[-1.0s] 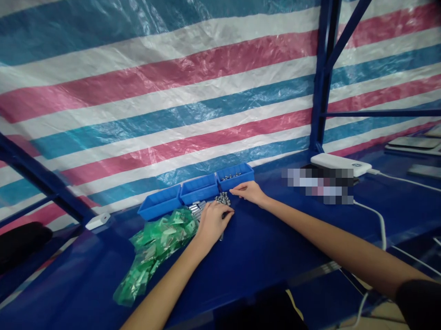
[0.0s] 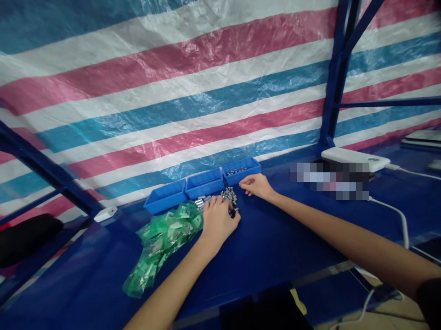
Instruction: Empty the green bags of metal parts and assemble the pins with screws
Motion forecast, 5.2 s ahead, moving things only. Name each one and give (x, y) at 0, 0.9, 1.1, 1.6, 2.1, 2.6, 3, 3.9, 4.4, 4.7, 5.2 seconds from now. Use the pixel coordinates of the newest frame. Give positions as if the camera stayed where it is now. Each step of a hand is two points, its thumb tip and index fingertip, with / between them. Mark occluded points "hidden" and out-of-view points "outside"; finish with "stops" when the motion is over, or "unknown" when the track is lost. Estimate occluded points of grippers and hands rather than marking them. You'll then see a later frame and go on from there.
small metal pin with screw: hidden (229, 195) (230, 192) (232, 191) (230, 192) (235, 184) (242, 173) hidden hidden hidden hidden
small metal pin with screw: hidden hidden hidden hidden hidden hidden hidden (231, 193) (224, 188) (224, 189) (239, 177)
left hand: (236, 211)/(232, 212) (231, 201)/(229, 203) (230, 199)/(229, 198) (232, 198)/(235, 195) (233, 198)/(232, 196) (235, 207)/(235, 204) (235, 208)/(235, 206) (234, 198)/(234, 197) (223, 190)/(224, 190) (225, 192)/(226, 190) (236, 206)/(238, 199)
right hand: (240, 186)/(239, 186) (231, 194)/(229, 197) (233, 196)/(228, 193) (235, 198)/(226, 190) (233, 196)/(228, 192) (235, 184)/(234, 186) (243, 175)/(242, 175) (234, 182)/(229, 184) (228, 191)/(223, 188) (227, 191)/(225, 189) (238, 179)/(238, 177)

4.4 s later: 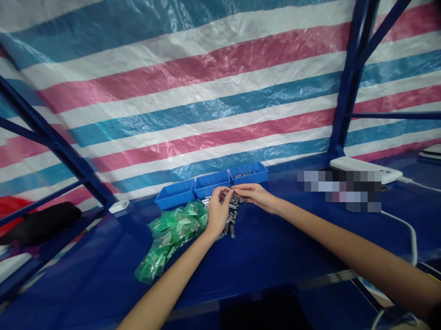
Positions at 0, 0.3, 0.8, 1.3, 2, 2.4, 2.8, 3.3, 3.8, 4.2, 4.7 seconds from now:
small metal pin with screw: (232, 189) (232, 189) (247, 179) (249, 179) (251, 175) hidden hidden hidden hidden hidden hidden
small metal pin with screw: hidden hidden hidden hidden hidden hidden hidden (243, 205) (242, 203) (237, 194) (240, 187)
left hand: (231, 190)/(232, 191) (233, 193)/(233, 191) (242, 207)/(244, 200) (246, 207)/(248, 198) (251, 208)/(254, 207) (256, 220)/(259, 206) (250, 212)/(254, 206) (243, 207)/(248, 204) (243, 203)/(245, 199) (235, 194)/(235, 191) (238, 203)/(236, 192)
right hand: (236, 192)/(231, 188) (234, 191)/(233, 190) (246, 181)/(246, 180) (248, 181)/(247, 179) (251, 178)/(249, 177) (248, 187)/(243, 184) (252, 205)/(244, 202) (246, 210)/(243, 206) (244, 211)/(241, 207) (239, 200)/(234, 197) (241, 190)/(239, 189)

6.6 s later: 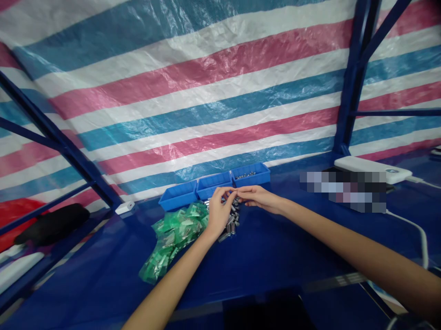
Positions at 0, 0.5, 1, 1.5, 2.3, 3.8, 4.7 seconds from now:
small metal pin with screw: (236, 191) (236, 190) (243, 185) (246, 180) hidden hidden hidden
small metal pin with screw: hidden hidden hidden hidden (253, 234) hidden (244, 209)
left hand: (235, 192)/(236, 191) (236, 192)/(235, 195) (241, 225)/(238, 215) (243, 227)/(242, 226) (249, 228)/(249, 220) (267, 228)/(265, 227) (244, 212)/(244, 209)
right hand: (237, 195)/(232, 194) (238, 192)/(234, 192) (242, 184)/(242, 187) (246, 181)/(245, 181) (243, 199)/(238, 195) (255, 220)/(241, 214) (247, 214)/(243, 209)

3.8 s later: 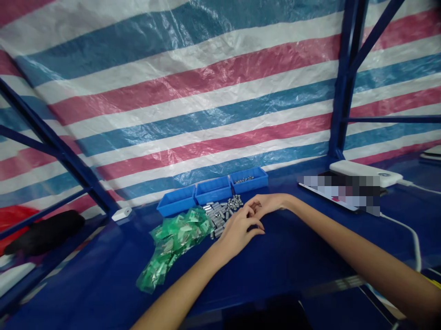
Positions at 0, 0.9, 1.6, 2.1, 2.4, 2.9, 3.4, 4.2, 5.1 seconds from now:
small metal pin with screw: hidden (243, 214) (242, 211) (241, 207) (237, 202) (242, 194) (241, 196) (254, 181) hidden
left hand: (266, 233)/(264, 232) (243, 216)/(243, 214) (243, 212)/(241, 211) (241, 206)/(238, 208) (236, 202)/(234, 205) (242, 226)/(234, 221) (243, 224)/(241, 223) (242, 220)/(239, 216) (243, 219)/(239, 219)
right hand: (255, 225)/(240, 219) (246, 219)/(242, 214) (245, 216)/(240, 212) (241, 213)/(236, 212) (237, 207)/(234, 206) (243, 196)/(240, 195) (242, 198)/(239, 197) (254, 182)/(254, 184) (242, 211)/(239, 209)

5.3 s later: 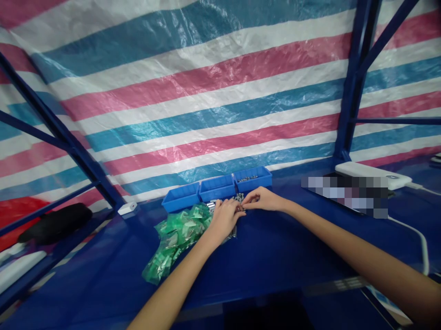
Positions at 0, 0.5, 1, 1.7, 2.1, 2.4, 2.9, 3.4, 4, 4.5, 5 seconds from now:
small metal pin with screw: (243, 205) (240, 196) (238, 194) (241, 191) (250, 187) (251, 189) (245, 181) hidden hidden hidden hidden
left hand: (246, 213)/(242, 212) (241, 200)/(240, 199) (239, 196)/(239, 199) (242, 200)/(241, 206) (244, 214)/(247, 215) (247, 215)/(249, 216) (245, 214)/(249, 215) (252, 219)/(249, 217) (243, 209)/(243, 210) (238, 200)/(238, 200) (237, 197)/(239, 198)
right hand: (245, 207)/(242, 207) (242, 199)/(239, 196) (239, 201)/(234, 195) (244, 191)/(240, 191) (251, 187)/(250, 188) (251, 188)/(251, 190) (250, 186)/(245, 182) (245, 204)/(239, 204) (243, 201)/(239, 198) stops

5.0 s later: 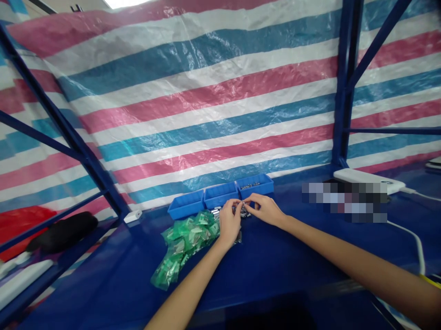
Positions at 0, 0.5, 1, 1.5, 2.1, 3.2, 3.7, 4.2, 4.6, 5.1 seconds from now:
small metal pin with screw: (243, 202) (244, 202) (243, 200) (250, 196) (254, 191) hidden hidden hidden hidden hidden
left hand: (241, 203)/(243, 204) (244, 202)/(245, 203) (241, 201)/(243, 200) (246, 207)/(248, 208) (251, 218)/(252, 217) (252, 219)/(255, 221) (245, 206)/(248, 203) (244, 201)/(247, 199) (244, 202)/(246, 198) (246, 210)/(244, 204)
right hand: (246, 206)/(242, 205) (245, 209)/(243, 208) (246, 204)/(243, 204) (252, 198)/(250, 198) (255, 192)/(254, 193) (253, 196)/(254, 197) (250, 196)/(245, 197) (246, 203)/(239, 199) (246, 200)/(242, 200) (248, 198)/(245, 199)

